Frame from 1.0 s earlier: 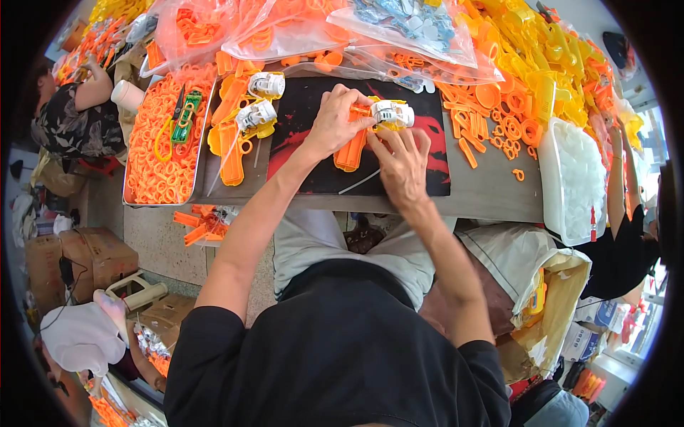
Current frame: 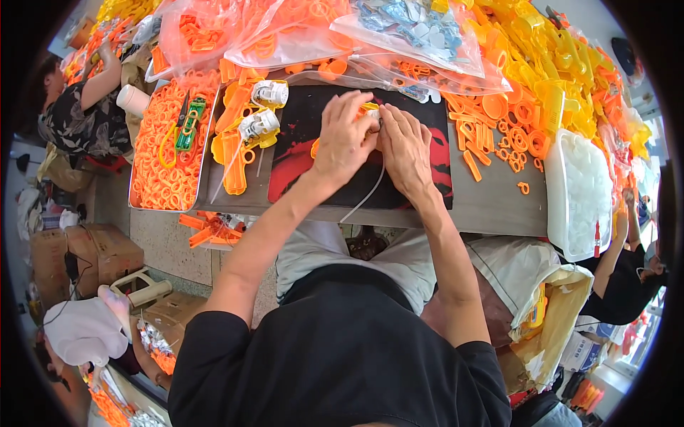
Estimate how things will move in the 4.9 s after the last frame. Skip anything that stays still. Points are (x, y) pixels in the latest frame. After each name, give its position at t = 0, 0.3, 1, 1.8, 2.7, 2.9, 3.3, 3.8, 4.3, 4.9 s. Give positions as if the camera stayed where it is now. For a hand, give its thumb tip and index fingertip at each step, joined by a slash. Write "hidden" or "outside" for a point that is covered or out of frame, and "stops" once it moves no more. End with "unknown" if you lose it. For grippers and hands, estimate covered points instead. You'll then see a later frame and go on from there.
yellow and orange toy gun assembly with white motor and tube: (366, 115) (365, 117) (328, 86) stops
yellow plastic toy gun shell: hidden hidden hidden outside outside outside outside outside outside (401, 164)
yellow plastic toy gun shell: hidden hidden outside outside outside outside outside (443, 1) (433, 19) (433, 19)
left hand: (374, 135)/(373, 128) (371, 143)/(378, 132) (338, 104)/(336, 85) (356, 158)/(349, 154) (359, 162)/(351, 154) (361, 164)/(353, 156) (368, 168)/(359, 157) (368, 161)/(359, 154) (366, 157)/(355, 152) (332, 146)/(329, 150)
right hand: (381, 133)/(384, 109) (384, 137)/(385, 110) (382, 137)/(391, 116) (527, 60)/(528, 57) (492, 20)/(496, 10) outside outside (477, 5)/outside (490, 23)/(498, 9) (414, 143)/(413, 146)

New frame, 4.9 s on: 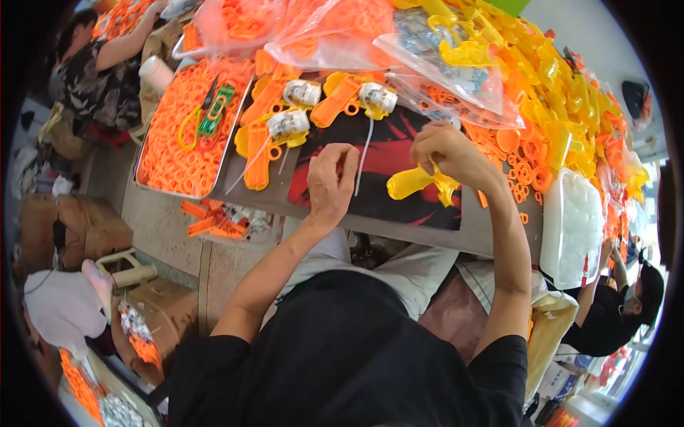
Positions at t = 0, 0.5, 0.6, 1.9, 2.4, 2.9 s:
yellow plastic toy gun shell: (423, 183) (406, 174) (402, 173) hidden hidden (349, 153)
small white mechanism with orange part: hidden hidden hidden (230, 214) (232, 214) (212, 221)
left hand: (356, 156)/(353, 159) (278, 241)/(277, 239) (280, 243)/(279, 241) (240, 228)/(232, 218) (235, 206)/(222, 198) (205, 224)/(206, 221)
right hand: (433, 164)/(433, 167) (362, 172)/(358, 170) (366, 169)/(362, 168) unknown

